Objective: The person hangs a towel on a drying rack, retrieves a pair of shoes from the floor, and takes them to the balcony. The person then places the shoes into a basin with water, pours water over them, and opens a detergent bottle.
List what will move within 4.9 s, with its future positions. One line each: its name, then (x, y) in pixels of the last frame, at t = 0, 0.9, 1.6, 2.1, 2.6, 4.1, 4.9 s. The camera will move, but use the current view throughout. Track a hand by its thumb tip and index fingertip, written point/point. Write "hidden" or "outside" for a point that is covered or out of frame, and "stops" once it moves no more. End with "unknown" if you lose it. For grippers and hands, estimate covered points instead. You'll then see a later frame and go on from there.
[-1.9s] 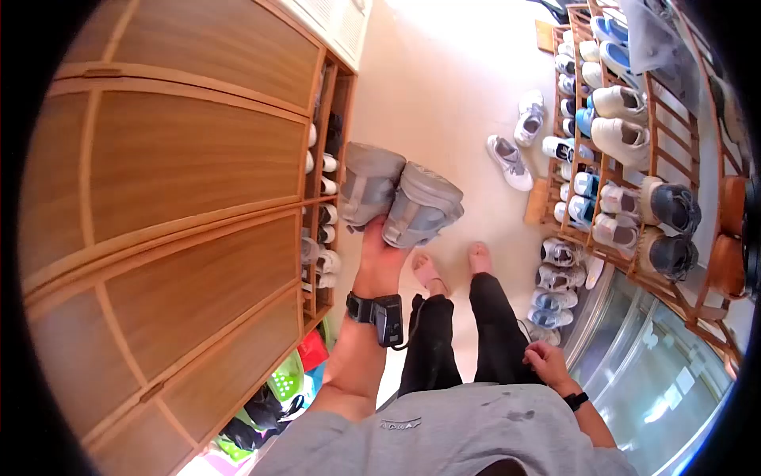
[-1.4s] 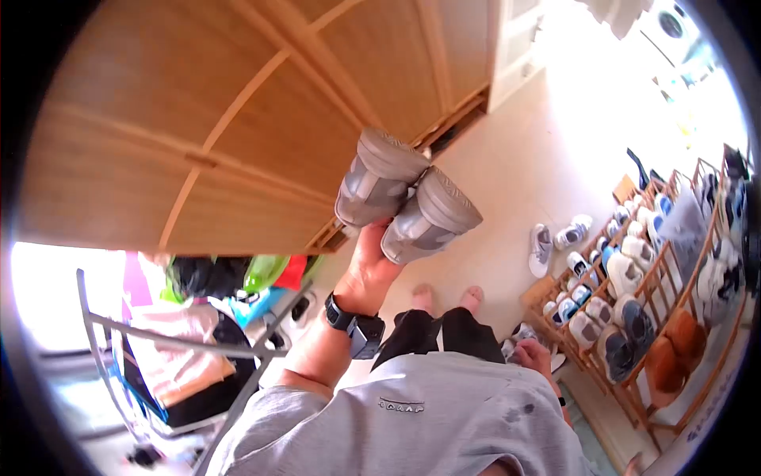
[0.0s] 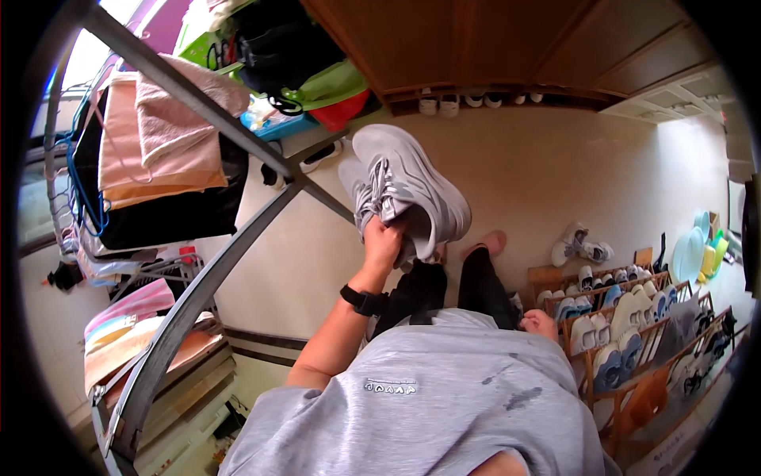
gray sneaker: (356, 184) (438, 161) (478, 179) (499, 188) (501, 183) (401, 144) (639, 112)
gray sneaker: (413, 188) (487, 202) (508, 228) (514, 239) (513, 230) (412, 183) (632, 140)
left hand: (399, 224)/(403, 214) (452, 225)/(452, 192) (449, 222)/(463, 203) (453, 226)/(470, 217) (470, 221)/(487, 208) (389, 169)/(389, 157) (631, 122)/(631, 121)
right hand: (526, 318)/(527, 314) (531, 323)/(532, 319) (528, 321)/(530, 317) (527, 322)/(529, 318) (525, 325)/(527, 322) (557, 328)/(553, 328) (624, 293)/(616, 294)

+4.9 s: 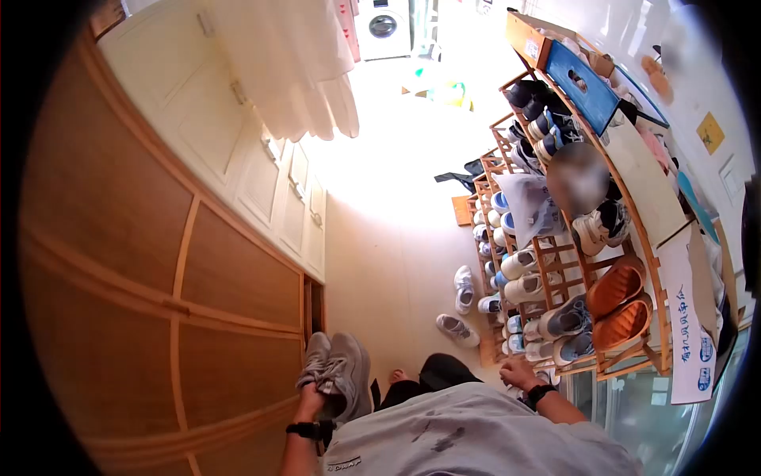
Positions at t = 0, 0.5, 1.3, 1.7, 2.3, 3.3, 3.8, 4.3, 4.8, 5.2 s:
gray sneaker: (315, 361) (341, 225) (384, 103) (393, 68) (402, 70) (365, 44) (353, 35) (348, 37) (344, 29) (330, 31)
gray sneaker: (347, 376) (368, 241) (406, 111) (412, 73) (396, 60) (373, 49) (359, 39) (353, 40) (351, 30) (340, 30)
left hand: (329, 383)/(328, 373) (351, 243)/(355, 239) (390, 115)/(393, 115) (402, 78)/(404, 77) (396, 67)/(397, 64) (365, 46)/(369, 47) (354, 37)/(357, 38) (347, 38)/(351, 39) (346, 30)/(348, 30) (334, 32)/(336, 31)
right hand: (500, 369)/(501, 371) (492, 298)/(493, 305) (464, 176)/(464, 181) (463, 138)/(462, 141) (459, 108)/(460, 112) (426, 67)/(428, 70) (407, 54)/(407, 57) (393, 45)/(393, 48) (397, 31)/(398, 33) (377, 24)/(378, 25)

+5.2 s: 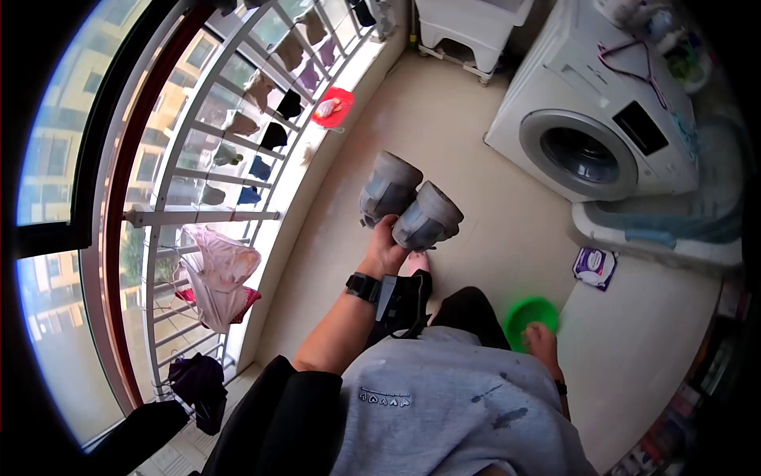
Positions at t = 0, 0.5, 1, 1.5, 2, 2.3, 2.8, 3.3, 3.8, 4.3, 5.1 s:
gray sneaker: (388, 188) (345, 185) (364, 203) (354, 228) (353, 220) (371, 236) (365, 223) (361, 233) (371, 242) (363, 238) (371, 246)
gray sneaker: (427, 217) (394, 193) (411, 211) (394, 204) (402, 203) (411, 214) (409, 208) (405, 217) (403, 228) (387, 225) (386, 225)
left hand: (397, 210)/(410, 205) (356, 187)/(363, 177) (369, 200)/(374, 193) (389, 216)/(383, 213) (389, 222)/(381, 217) (393, 220)/(386, 226) (393, 233)/(386, 228) (387, 242)/(382, 239) (385, 238)/(382, 240) (372, 233)/(370, 235) (401, 363)/(401, 365)
right hand: (529, 327)/(527, 326) (510, 201)/(507, 202) (507, 153)/(506, 157) (504, 159)/(503, 161) (502, 165)/(501, 168) (502, 167)/(501, 171) (499, 172)/(498, 174) (495, 178)/(495, 181) (529, 202)/(529, 204) (540, 212)/(540, 213) (491, 177)/(492, 180)

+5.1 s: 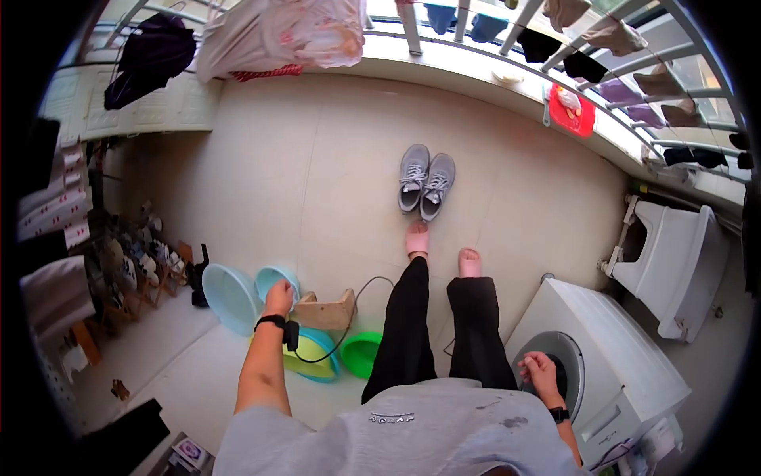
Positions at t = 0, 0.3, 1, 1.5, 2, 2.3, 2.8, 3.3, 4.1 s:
left hand: (290, 285)/(288, 285) (302, 398)/(301, 398) (394, 409)/(397, 408) (361, 399)/(364, 398) (306, 363)/(310, 360) (300, 371)/(305, 368) (288, 361)/(295, 360) (264, 334)/(271, 332) (216, 226)/(224, 219)
right hand: (528, 356)/(525, 355) (553, 330)/(550, 328) (458, 317)/(463, 313) (295, 283)/(303, 277) (246, 223)/(254, 217) (234, 251)/(240, 245) (190, 229)/(194, 225) (162, 242)/(165, 239) (173, 278)/(175, 276)

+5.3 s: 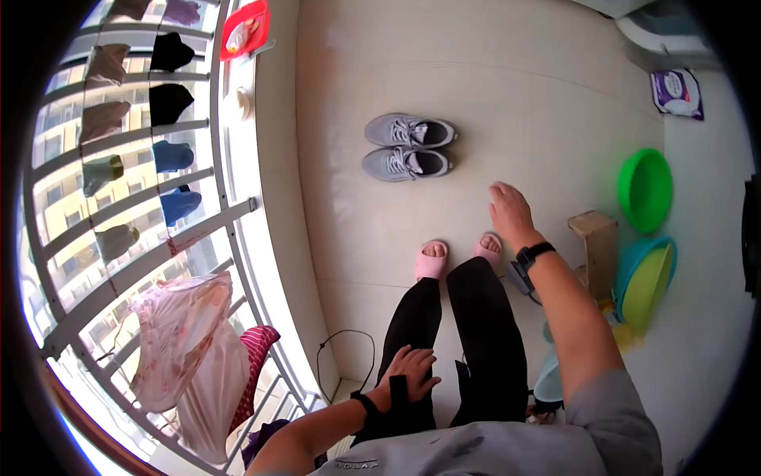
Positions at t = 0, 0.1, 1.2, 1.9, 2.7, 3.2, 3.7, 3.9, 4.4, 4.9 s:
gray sneaker: (407, 164) (407, 164) (582, 358) (556, 415) (578, 377) (578, 359) (572, 358) (590, 367) stops
gray sneaker: (410, 131) (410, 131) hidden (536, 414) (568, 379) (566, 363) (562, 361) (565, 372) (569, 366) (574, 360)
left hand: (438, 376)/(434, 355) (438, 373)/(433, 353) (432, 371)/(438, 354) (487, 426)/(495, 416) (518, 428)/(522, 420) (522, 428)/(525, 420) (522, 425)/(525, 419) (525, 425)/(529, 419) (529, 423)/(532, 418) unknown
right hand: (493, 201)/(493, 189) (463, 172)/(463, 159) (571, 386)/(568, 375) (543, 423)/(542, 417) (565, 382)/(565, 382) (561, 364)/(561, 362) (549, 365)/(551, 362) (559, 374)/(560, 373) (562, 374)/(567, 373) (569, 360)/(574, 358)

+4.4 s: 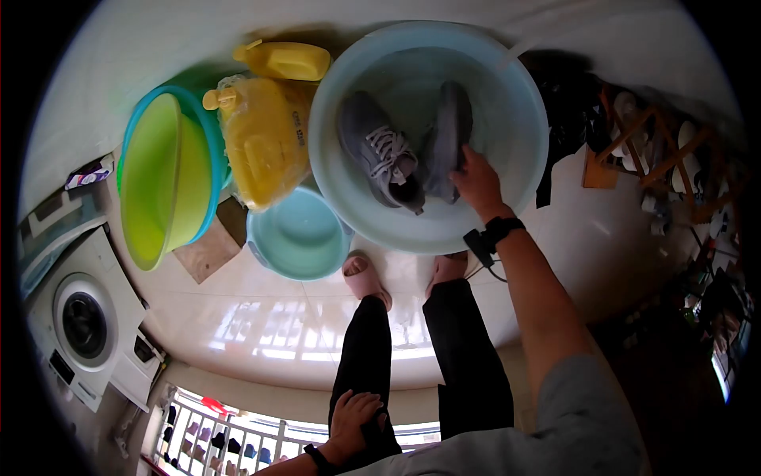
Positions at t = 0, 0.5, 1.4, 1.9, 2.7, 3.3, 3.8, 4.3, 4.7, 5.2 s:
gray sneaker: (380, 151) (380, 151) (406, 164) (385, 157) (400, 168) (400, 168) hidden hidden hidden hidden
gray sneaker: (447, 140) (438, 123) (472, 132) (472, 132) (472, 132) (472, 132) (472, 132) hidden hidden hidden
right hand: (452, 175)/(462, 149) (430, 147)/(429, 129) (415, 174)/(414, 162) (416, 180)/(413, 157) (602, 353)/(598, 354) (575, 426)/(572, 424) (657, 373)/(654, 366) (641, 378)/(635, 380) (628, 366)/(626, 366) (687, 348)/(685, 346)

